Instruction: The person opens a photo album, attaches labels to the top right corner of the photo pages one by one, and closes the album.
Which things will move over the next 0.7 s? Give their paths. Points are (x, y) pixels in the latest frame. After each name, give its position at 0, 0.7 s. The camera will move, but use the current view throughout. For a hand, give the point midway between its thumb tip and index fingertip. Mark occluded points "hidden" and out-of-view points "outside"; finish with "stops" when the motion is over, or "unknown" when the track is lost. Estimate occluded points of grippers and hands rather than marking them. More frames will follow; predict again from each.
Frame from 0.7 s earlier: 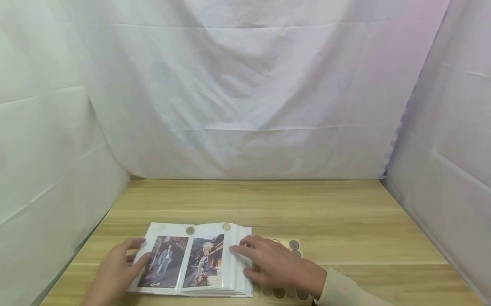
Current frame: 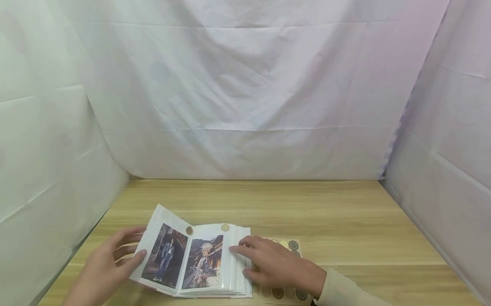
white photo album: (193, 257) (213, 258)
left hand: (145, 244) (193, 240)

